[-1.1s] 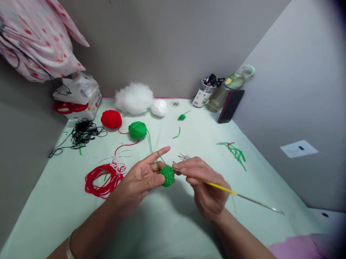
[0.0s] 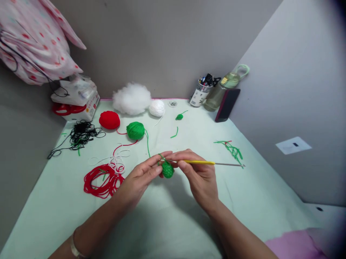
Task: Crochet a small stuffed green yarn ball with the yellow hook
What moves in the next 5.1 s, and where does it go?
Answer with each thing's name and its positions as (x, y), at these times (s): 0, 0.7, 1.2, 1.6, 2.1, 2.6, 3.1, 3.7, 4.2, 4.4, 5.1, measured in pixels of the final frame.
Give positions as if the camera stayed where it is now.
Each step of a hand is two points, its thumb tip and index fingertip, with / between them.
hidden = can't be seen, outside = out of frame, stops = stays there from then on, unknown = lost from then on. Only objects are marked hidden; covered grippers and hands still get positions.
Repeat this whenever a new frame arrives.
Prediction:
yellow crochet hook: (200, 163) (216, 190) outside outside outside outside (253, 258) outside outside outside outside
small green crocheted ball: (168, 170) (174, 201) (196, 251) outside outside outside (179, 258) (170, 246) outside outside outside
left hand: (166, 164)/(172, 152) (177, 205)/(167, 148) (201, 246)/(182, 186) outside/(200, 217) (202, 256)/(179, 189) (193, 256)/(183, 197) (188, 245)/(180, 194) (180, 235)/(171, 191) (182, 239)/(174, 227) (183, 240)/(175, 234) (187, 246)/(178, 229)
right hand: (178, 160)/(171, 159) (184, 192)/(174, 192) (203, 245)/outside outside (207, 244)/(197, 252) (224, 255)/outside (215, 242)/(207, 250) (230, 249)/outside (215, 250)/outside (214, 248)/outside (202, 252)/outside

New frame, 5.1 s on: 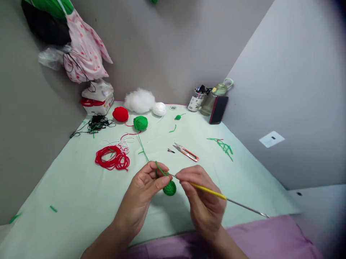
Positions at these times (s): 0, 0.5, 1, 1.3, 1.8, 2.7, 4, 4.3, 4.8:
yellow crochet hook: (208, 191) (199, 218) (218, 181) (203, 198) (194, 201) (216, 177) (208, 186) (208, 186) (186, 209)
left hand: (172, 174)/(167, 170) (171, 172)/(164, 152) (169, 171)/(169, 158) (172, 173)/(170, 158) (173, 173)/(169, 156) (168, 168)/(165, 164) (169, 170)/(164, 171) (170, 171)/(165, 171) (175, 175)/(164, 151)
right hand: (183, 182)/(177, 179) (176, 187)/(168, 182) (190, 177)/(182, 177) (182, 181)/(173, 177) (176, 181)/(166, 177) (191, 171)/(185, 171) (182, 178)/(175, 175) (182, 177)/(174, 175) (175, 181)/(165, 175)

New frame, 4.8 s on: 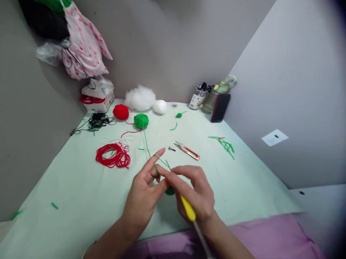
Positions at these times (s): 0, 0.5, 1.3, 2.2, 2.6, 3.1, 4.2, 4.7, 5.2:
yellow crochet hook: (188, 208) (204, 171) (210, 163) (123, 163) (146, 165) (170, 158) (171, 150) (177, 144) (177, 144)
small green crocheted ball: (170, 191) (173, 192) (161, 190) hidden (151, 152) (155, 161) (155, 157) (149, 152) (156, 154)
red-handled thread snips: (188, 150) (188, 150) (188, 150) (180, 145) (152, 152) hidden (168, 162) stops
left hand: (177, 173)/(165, 150) (177, 174)/(174, 156) (172, 169)/(172, 157) (121, 135)/(122, 146) (141, 145)/(137, 152) (158, 147)/(156, 150) (157, 156)/(154, 160) (155, 149)/(155, 153) (160, 155)/(160, 151)
right hand: (177, 180)/(167, 173) (184, 168)/(178, 168) (188, 165)/(182, 167) (182, 140)/(178, 147) (146, 158)/(153, 157) (155, 162)/(152, 139) (159, 152)/(161, 159) (166, 141)/(165, 149) (165, 142)/(165, 150)

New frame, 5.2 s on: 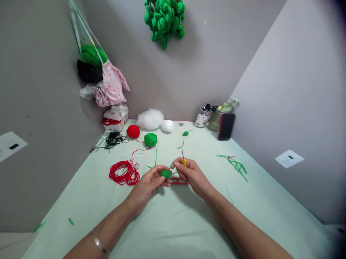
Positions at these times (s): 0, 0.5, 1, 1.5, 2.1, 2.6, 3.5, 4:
yellow crochet hook: (184, 164) (183, 166) (183, 164) (180, 167) (187, 156) (189, 136) (156, 136) (150, 150)
small green crocheted ball: (165, 174) (164, 178) (160, 177) (157, 173) (165, 169) (187, 135) (190, 136) (190, 136)
green yarn skein: (150, 140) (150, 140) (150, 140) (150, 140) (150, 140) (150, 140) (147, 139) (139, 153)
left hand: (169, 175)/(169, 170) (169, 179)/(164, 173) (165, 172)/(158, 182) (157, 163)/(165, 170) (156, 162)/(163, 177) (153, 161)/(160, 174) (143, 156)/(145, 156) (135, 152)/(134, 148)
right hand: (173, 161)/(173, 169) (171, 163)/(171, 171) (172, 162)/(172, 170) (169, 165)/(169, 173) (176, 154)/(176, 161) (181, 135)/(182, 132) (146, 142)/(146, 134) (142, 161)/(138, 147)

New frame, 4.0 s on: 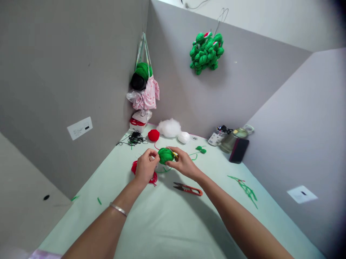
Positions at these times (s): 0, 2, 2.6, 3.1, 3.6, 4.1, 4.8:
yellow crochet hook: (175, 155) hidden (202, 174) (206, 181) (209, 183) (233, 180) (224, 179)
green yarn skein: (165, 155) hidden (171, 146) stops
loose coils of green yarn: hidden (168, 167) (181, 166) (194, 171) (193, 168) (181, 162) (178, 163)
left hand: (161, 153)/(158, 150) (168, 159)/(167, 158) (173, 156)/(177, 159) (192, 157)/(196, 159) (189, 151)/(194, 152) (175, 152)/(172, 149) (193, 166)/(190, 169)

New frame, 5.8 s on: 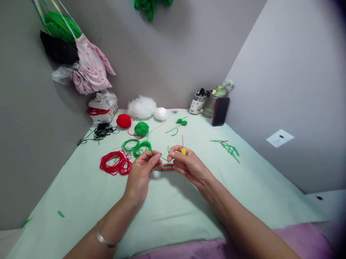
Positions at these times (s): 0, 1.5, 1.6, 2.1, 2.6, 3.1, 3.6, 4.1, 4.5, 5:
yellow crochet hook: (183, 153) (184, 157) (187, 161) (180, 177) (188, 148) (188, 148) (196, 165) (212, 178) (201, 220) (211, 178)
left hand: (163, 154)/(161, 156) (159, 153)/(157, 155) (158, 153)/(157, 155) (159, 154)/(158, 157) (162, 156)/(160, 160) (166, 159)/(164, 161) (149, 146)/(162, 156) (178, 177)/(185, 165) (183, 177)/(178, 159) (183, 181)/(179, 164)
right hand: (169, 151)/(172, 154) (174, 156)/(175, 158) (173, 159)/(173, 161) (169, 165)/(161, 160) (185, 144)/(174, 153) (176, 150)/(172, 152) (183, 166)/(177, 169) (190, 173)/(184, 173) (183, 186)/(172, 180) (193, 175)/(186, 176)

